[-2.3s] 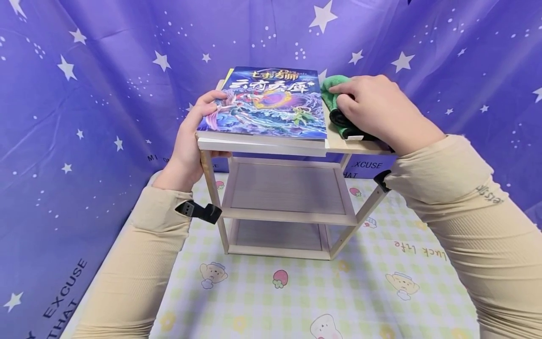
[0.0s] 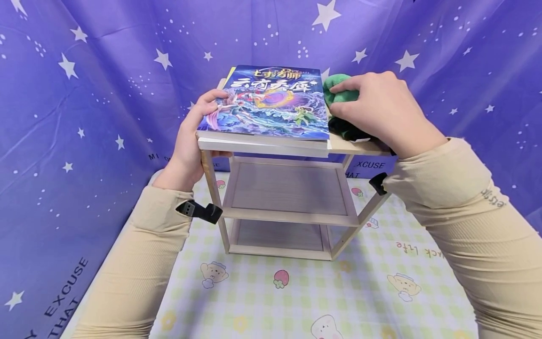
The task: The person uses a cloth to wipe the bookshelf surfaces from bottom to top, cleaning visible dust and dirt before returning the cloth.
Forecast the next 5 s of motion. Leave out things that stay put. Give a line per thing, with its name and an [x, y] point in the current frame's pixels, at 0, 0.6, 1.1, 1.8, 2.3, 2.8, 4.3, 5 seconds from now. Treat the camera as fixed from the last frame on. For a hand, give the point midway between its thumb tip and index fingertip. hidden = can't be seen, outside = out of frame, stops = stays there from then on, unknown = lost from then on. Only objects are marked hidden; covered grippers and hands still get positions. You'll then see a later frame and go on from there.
green cloth with black trim: [341, 100] [346, 102] [353, 113] [359, 133] [364, 134] [402, 137] [413, 180] [395, 188]
right hand: [340, 95] [344, 98] [349, 110] [348, 137] [356, 151] [394, 150] [439, 169] [411, 166]

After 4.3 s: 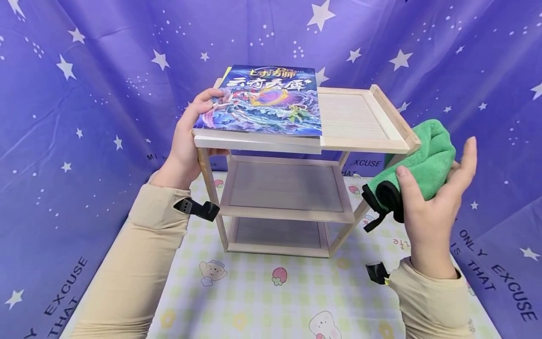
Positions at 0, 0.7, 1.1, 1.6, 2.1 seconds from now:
green cloth with black trim: [417, 168] [398, 178] [392, 178] [387, 184] [380, 190]
right hand: [443, 154] [413, 154] [408, 156] [402, 164] [395, 175]

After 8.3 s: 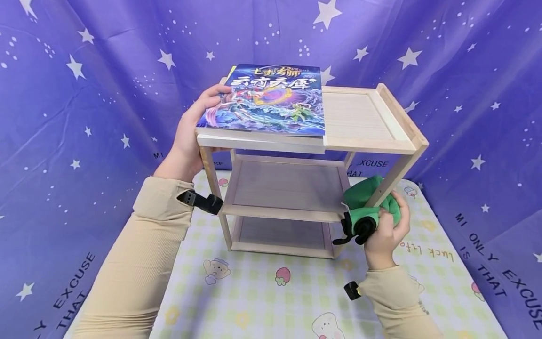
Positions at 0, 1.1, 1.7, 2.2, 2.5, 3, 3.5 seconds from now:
green cloth with black trim: [370, 206] [365, 219] [364, 222] [360, 227] [358, 230] [353, 239] [345, 244]
right hand: [398, 201] [390, 213] [387, 218] [383, 222] [382, 222] [374, 227] [366, 233]

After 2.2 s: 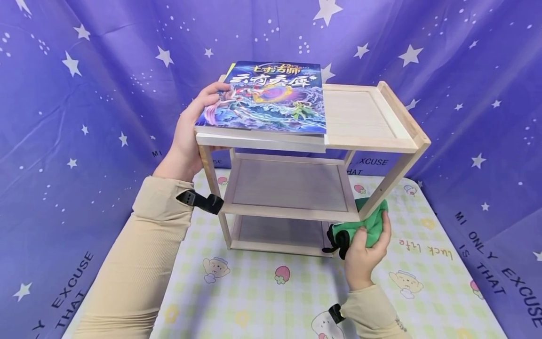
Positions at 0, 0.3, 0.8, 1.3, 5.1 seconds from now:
green cloth with black trim: [360, 226] [359, 229] [353, 238] [345, 243] hidden
right hand: [383, 221] [382, 221] [374, 226] [366, 232] unknown

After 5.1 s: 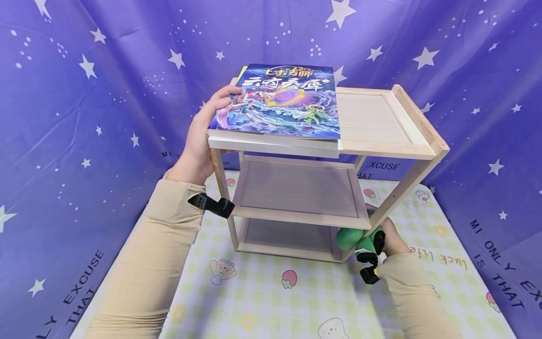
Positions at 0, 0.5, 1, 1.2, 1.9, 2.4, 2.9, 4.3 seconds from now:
green cloth with black trim: hidden hidden [364, 243] [365, 244] [366, 241] [365, 238] [365, 238] [352, 246]

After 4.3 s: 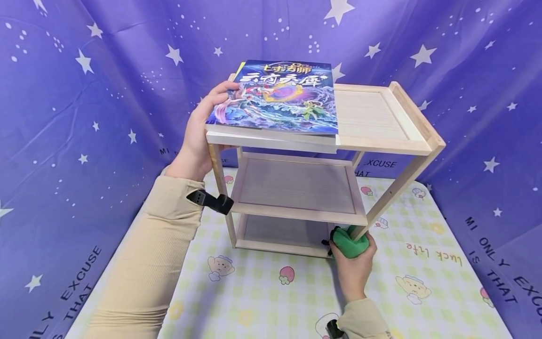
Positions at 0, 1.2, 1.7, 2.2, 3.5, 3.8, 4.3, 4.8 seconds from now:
green cloth with black trim: [350, 243] [350, 250] [358, 258] [362, 264] [315, 212] [303, 201] [284, 186] [261, 173]
right hand: [357, 239] [359, 248] [368, 256] [369, 261] [323, 214] [312, 205] [293, 188] [269, 170]

